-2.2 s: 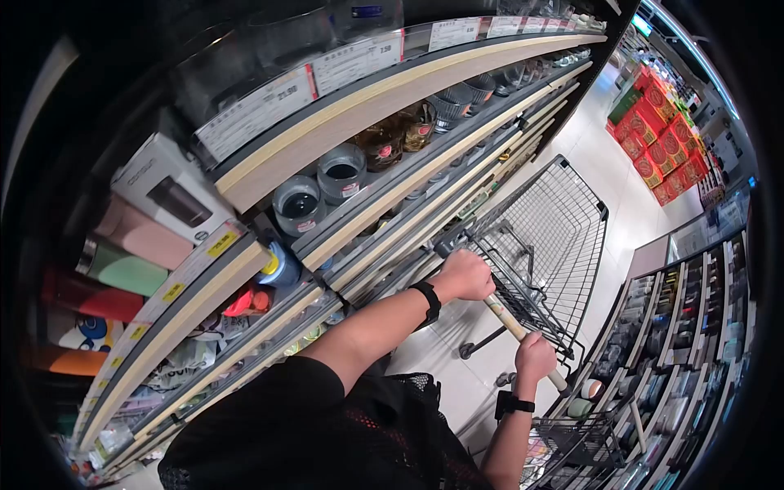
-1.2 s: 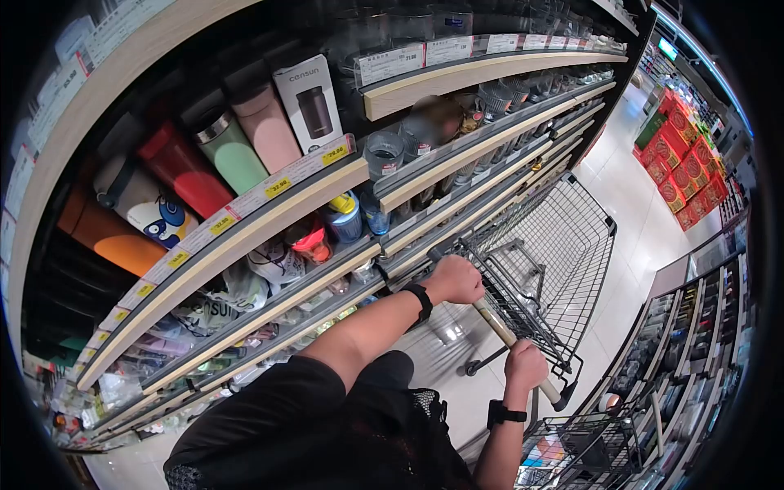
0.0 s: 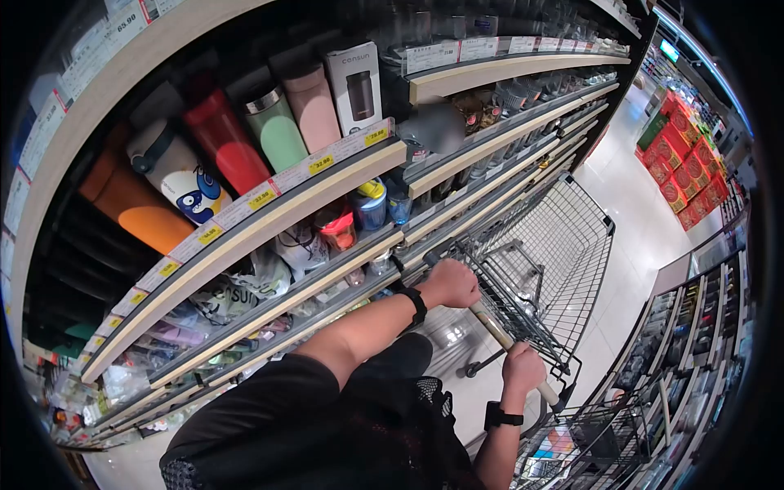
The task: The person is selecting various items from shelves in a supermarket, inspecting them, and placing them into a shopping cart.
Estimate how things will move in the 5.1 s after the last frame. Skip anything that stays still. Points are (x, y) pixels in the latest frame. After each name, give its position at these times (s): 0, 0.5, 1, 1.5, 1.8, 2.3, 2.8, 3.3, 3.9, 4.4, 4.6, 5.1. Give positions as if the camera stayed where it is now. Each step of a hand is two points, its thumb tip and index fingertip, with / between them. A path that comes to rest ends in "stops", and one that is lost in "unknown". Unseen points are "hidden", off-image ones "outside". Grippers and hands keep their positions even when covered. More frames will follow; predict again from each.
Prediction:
wire shopping cart: (539, 273) (542, 274) (537, 272) (534, 273) (538, 273) (534, 281) (522, 297) (513, 297) stops
cream and blue bottle lid with handle and infuser straw: hidden hidden hidden hidden hidden hidden hidden hidden (356, 319) (322, 342) stops
left hand: (472, 290)/(462, 292) (472, 291)/(462, 292) (468, 294)/(459, 296) (464, 296)/(455, 298) (464, 294)/(455, 297) (453, 310)/(442, 313) (437, 347)/(424, 342) (381, 332)/(390, 328) (351, 333)/(341, 294) (320, 370)/(326, 318) (314, 372)/(324, 315) (319, 380)/(342, 333)
right hand: (526, 341)/(520, 356) (526, 341)/(520, 359) (523, 344)/(517, 362) (519, 348)/(512, 365) (520, 348)/(514, 363) (404, 357)/(412, 344) (368, 263)/(383, 242) (367, 256)/(380, 240) (346, 328)/(370, 299) (303, 357)/(332, 311) (290, 360)/(322, 315) (292, 359)/(323, 326)

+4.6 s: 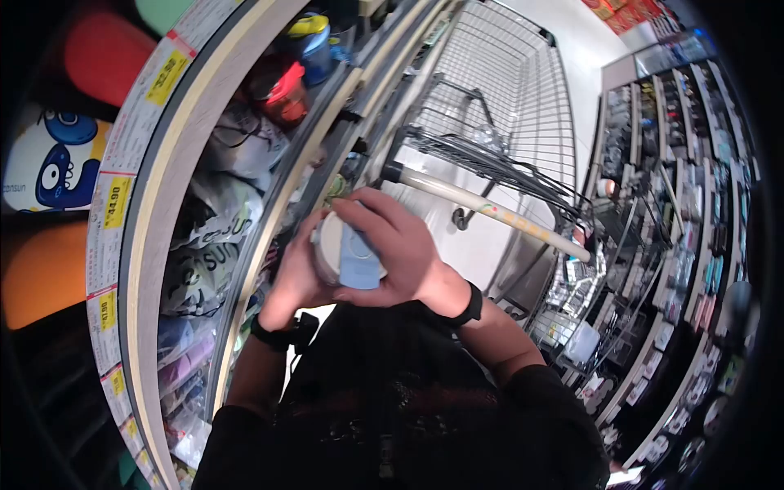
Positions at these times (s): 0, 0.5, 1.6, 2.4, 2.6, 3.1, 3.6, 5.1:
clear plastic bottle with white label: hidden hidden hidden hidden hidden hidden (388, 174) (367, 189)
cream and blue bottle lid with handle and infuser straw: (350, 250) (359, 240) (350, 246) (427, 194) (398, 194) (442, 163) (441, 171) (432, 240)
left hand: (359, 283)/(326, 208) (377, 289)/(369, 214) (377, 288)/(317, 199) (416, 235)/(333, 177) (428, 227)/(328, 173) (432, 212)/(331, 153) (418, 188)/(361, 143) (401, 202)/(338, 194)
right hand: (337, 292)/(342, 202) (356, 290)/(369, 212) (383, 216)/(344, 186) (531, 227)/(429, 69) (463, 293)/(455, 229) (526, 245)/(503, 80) (437, 190)/(426, 96) (473, 330)/(509, 306)

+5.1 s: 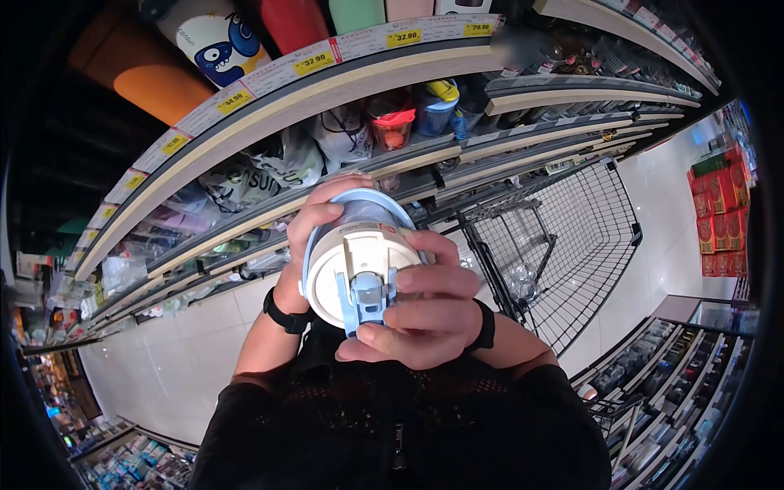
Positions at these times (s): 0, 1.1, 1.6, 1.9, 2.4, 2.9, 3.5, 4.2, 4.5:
clear plastic bottle with white label: (355, 218) (340, 212) (345, 235) (350, 245) (358, 239) (350, 228) (350, 226) (357, 247) (374, 236)
cream and blue bottle lid with handle and infuser straw: (364, 276) (360, 241) (383, 247) (391, 245) (403, 231) (388, 202) (397, 204) (410, 235) (392, 274)
left hand: (378, 246)/(340, 207) (365, 253)/(335, 193) (375, 249)/(358, 200) (371, 255)/(361, 202) (360, 260)/(360, 176) (359, 244)/(346, 186) (371, 244)/(353, 183) (403, 272)/(363, 196) (348, 351)/(403, 246)
right hand: (341, 348)/(361, 343) (350, 301)/(370, 198) (382, 218)/(368, 185) (392, 196)/(377, 191) (394, 186)/(396, 174) (359, 214)/(422, 157) (368, 231)/(434, 169) (371, 284)/(440, 191) (396, 329)/(392, 214)

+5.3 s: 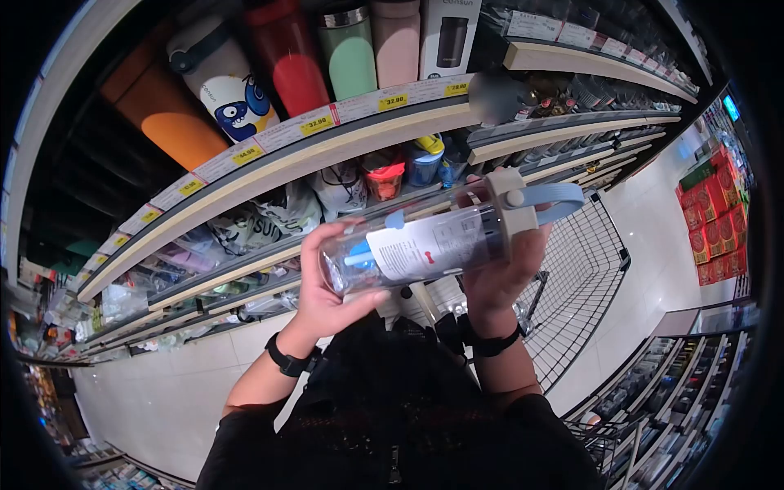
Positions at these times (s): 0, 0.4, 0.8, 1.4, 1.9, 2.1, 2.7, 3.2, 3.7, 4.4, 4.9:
clear plastic bottle with white label: (410, 247) (413, 229) (415, 234) (410, 237) (371, 249) (329, 245) (339, 273) (354, 276) (352, 274) (296, 309) (300, 307)
cream and blue bottle lid with handle and infuser straw: (514, 208) (516, 205) (514, 208) (512, 206) (540, 209) (549, 206) (514, 199) (475, 209) (476, 214) (504, 213) (505, 215)
left hand: (379, 305)/(344, 219) (372, 269)/(350, 206) (365, 281)/(343, 205) (380, 309)/(330, 213) (306, 288)/(303, 228) (256, 278)/(280, 234) (270, 299)/(291, 242) (269, 306)/(297, 236) (277, 302)/(303, 238) (273, 274)/(294, 230) (273, 285)/(296, 230)
right hand: (538, 230)/(519, 174) (529, 222)/(530, 181) (550, 235)/(526, 173) (539, 229)/(515, 178) (585, 229)/(547, 173) (596, 222)/(556, 171) (565, 199)/(512, 164) (515, 201)/(461, 182) (514, 208)/(463, 190) (535, 210)/(489, 189) (536, 210)/(490, 190)

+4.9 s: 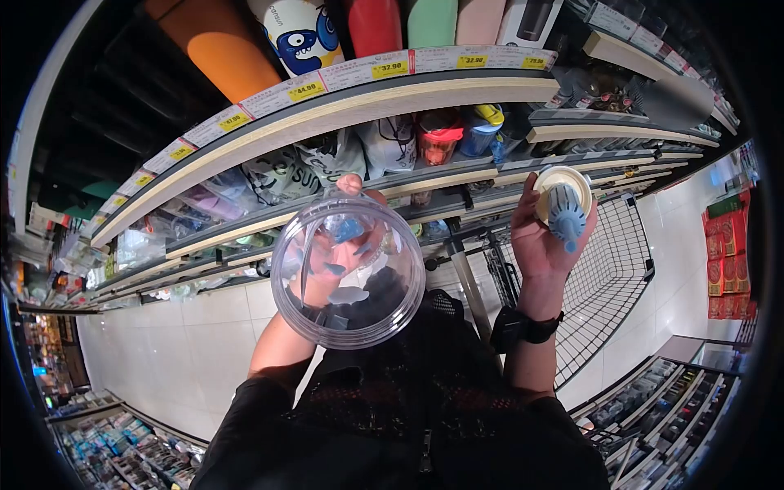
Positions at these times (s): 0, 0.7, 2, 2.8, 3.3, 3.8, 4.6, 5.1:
clear plastic bottle with white label: (348, 263) (359, 257) (410, 211) (472, 200) (473, 197) (483, 193) (494, 202) (493, 205)
cream and blue bottle lid with handle and infuser straw: (562, 198) (631, 212) (506, 215) (589, 179) (594, 168) (605, 171) (586, 173) (581, 174)
left hand: (321, 236)/(353, 179) (330, 232)/(361, 181) (343, 205)/(388, 175) (390, 251)/(399, 173) (428, 262)/(398, 164) (427, 251)/(390, 162) (386, 250)/(406, 184) (382, 259)/(420, 194)
right hand: (592, 200)/(551, 170) (695, 262)/(651, 160) (485, 336)/(558, 192) (609, 217)/(594, 151) (610, 188)/(593, 136) (621, 191)/(601, 139) (611, 206)/(590, 144) (614, 208)/(576, 142)

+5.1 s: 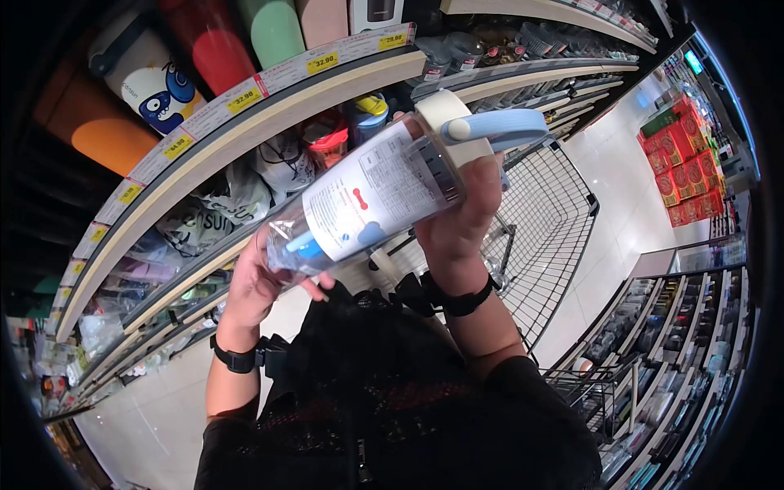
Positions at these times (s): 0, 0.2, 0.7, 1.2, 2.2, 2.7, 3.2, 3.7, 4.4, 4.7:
clear plastic bottle with white label: (364, 202) (358, 208) (356, 207) (359, 208) (357, 213) (357, 212) (353, 204) (377, 227) (385, 234) (378, 229)
cream and blue bottle lid with handle and infuser straw: (456, 137) (459, 137) (445, 136) (459, 133) (446, 139) (443, 140) (441, 123) (434, 126) (438, 134) (430, 135)
left hand: (270, 288)/(303, 211) (313, 290)/(267, 205) (314, 282)/(273, 198) (324, 289)/(277, 202) (330, 301)/(299, 207) (336, 289)/(298, 205) (343, 295)/(293, 203) (337, 335)/(322, 264) (330, 315)/(345, 309) (326, 303)/(352, 303)
right hand: (502, 161)/(445, 106) (495, 167)/(438, 105) (487, 160)/(438, 105) (479, 158)/(463, 118) (478, 181)/(456, 106) (479, 175)/(446, 103) (451, 150)/(388, 114) (469, 155)/(375, 121) (487, 173)/(388, 115) (461, 167)/(424, 109)

